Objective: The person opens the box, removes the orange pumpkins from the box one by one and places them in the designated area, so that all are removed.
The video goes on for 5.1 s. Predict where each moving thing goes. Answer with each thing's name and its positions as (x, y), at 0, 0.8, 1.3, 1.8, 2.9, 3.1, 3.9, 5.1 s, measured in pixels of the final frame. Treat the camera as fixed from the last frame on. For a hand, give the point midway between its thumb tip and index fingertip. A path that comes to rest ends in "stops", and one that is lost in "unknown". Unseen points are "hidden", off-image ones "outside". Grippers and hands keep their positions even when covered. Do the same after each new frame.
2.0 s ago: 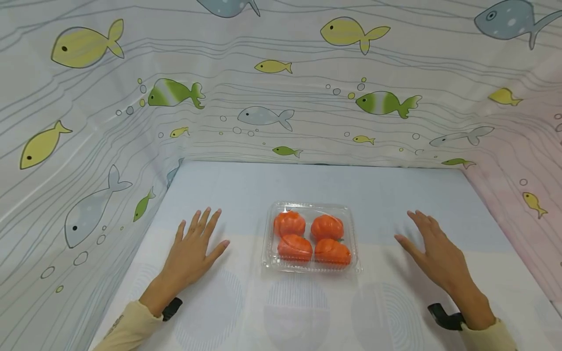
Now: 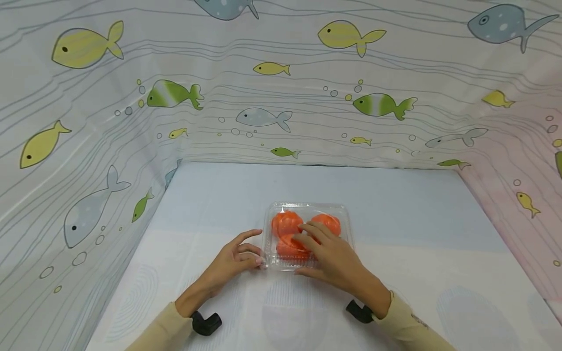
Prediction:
right hand: (288, 258) (278, 256) (274, 254) unknown

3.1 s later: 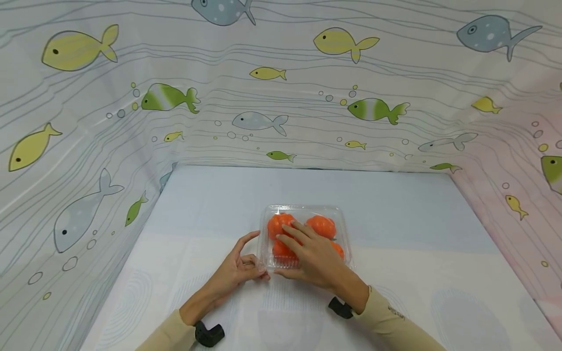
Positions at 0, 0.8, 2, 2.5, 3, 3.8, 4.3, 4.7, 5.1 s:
right hand: (271, 256) (281, 257) (311, 257) (318, 259) (320, 255) (321, 251) stops

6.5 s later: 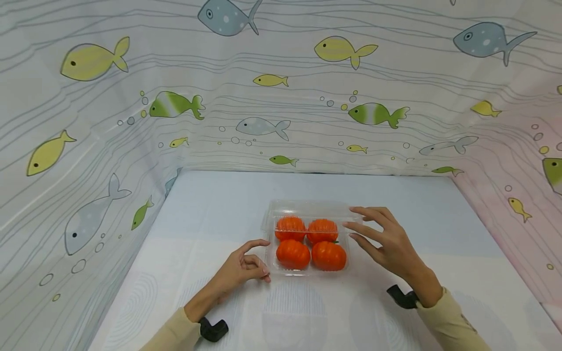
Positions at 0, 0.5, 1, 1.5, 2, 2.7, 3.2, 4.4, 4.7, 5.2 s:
clear plastic clamshell box: (309, 239) (310, 238) (310, 237) (310, 232) (309, 227) stops
right hand: (345, 231) (353, 223) (358, 217) (356, 196) (355, 182) (351, 178) (343, 176) (334, 196) stops

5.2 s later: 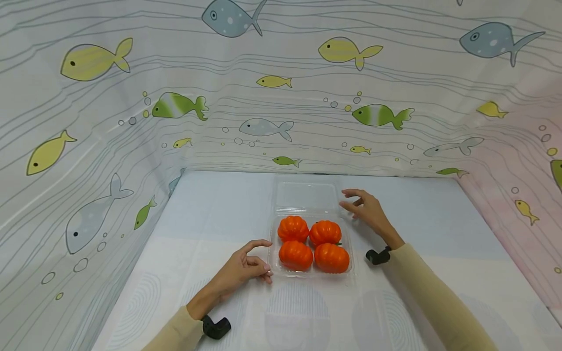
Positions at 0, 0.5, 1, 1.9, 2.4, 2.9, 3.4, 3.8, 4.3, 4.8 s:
small orange pumpkin: (332, 258) (332, 258) (332, 258) (332, 258) (327, 260) (326, 260) (328, 256) (333, 249) (334, 247) (338, 243)
right hand: (337, 199) (338, 206) (334, 217) (324, 250) (321, 255) (320, 257) (321, 254) (326, 249) (328, 245) (332, 243)

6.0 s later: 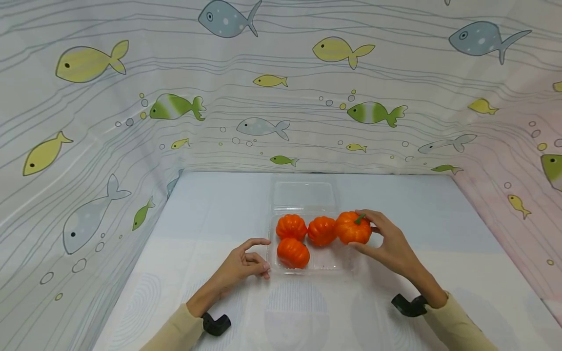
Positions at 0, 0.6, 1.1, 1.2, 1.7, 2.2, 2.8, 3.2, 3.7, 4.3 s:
small orange pumpkin: (353, 228) (362, 222) (368, 217) (369, 216) (371, 211) (372, 205) stops
right hand: (348, 230) (359, 223) (364, 217) (365, 216) (368, 211) (369, 205) (367, 201) (367, 201) (374, 194) (363, 200)

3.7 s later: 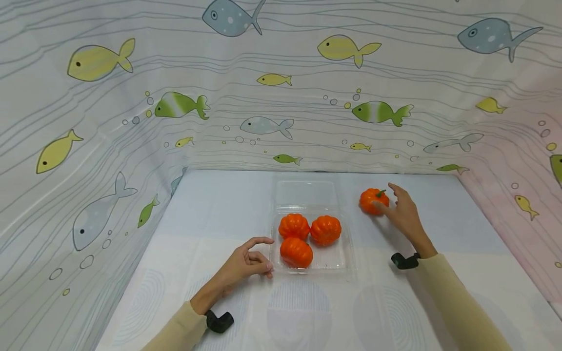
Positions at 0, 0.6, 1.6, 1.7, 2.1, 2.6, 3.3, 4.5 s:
small orange pumpkin: (326, 230) (326, 230) (326, 230) (326, 230) (326, 231) (328, 241) (329, 249) (332, 238)
right hand: (378, 193) (367, 200) (333, 220) (331, 221) (322, 228) (322, 238) (321, 247) (325, 240)

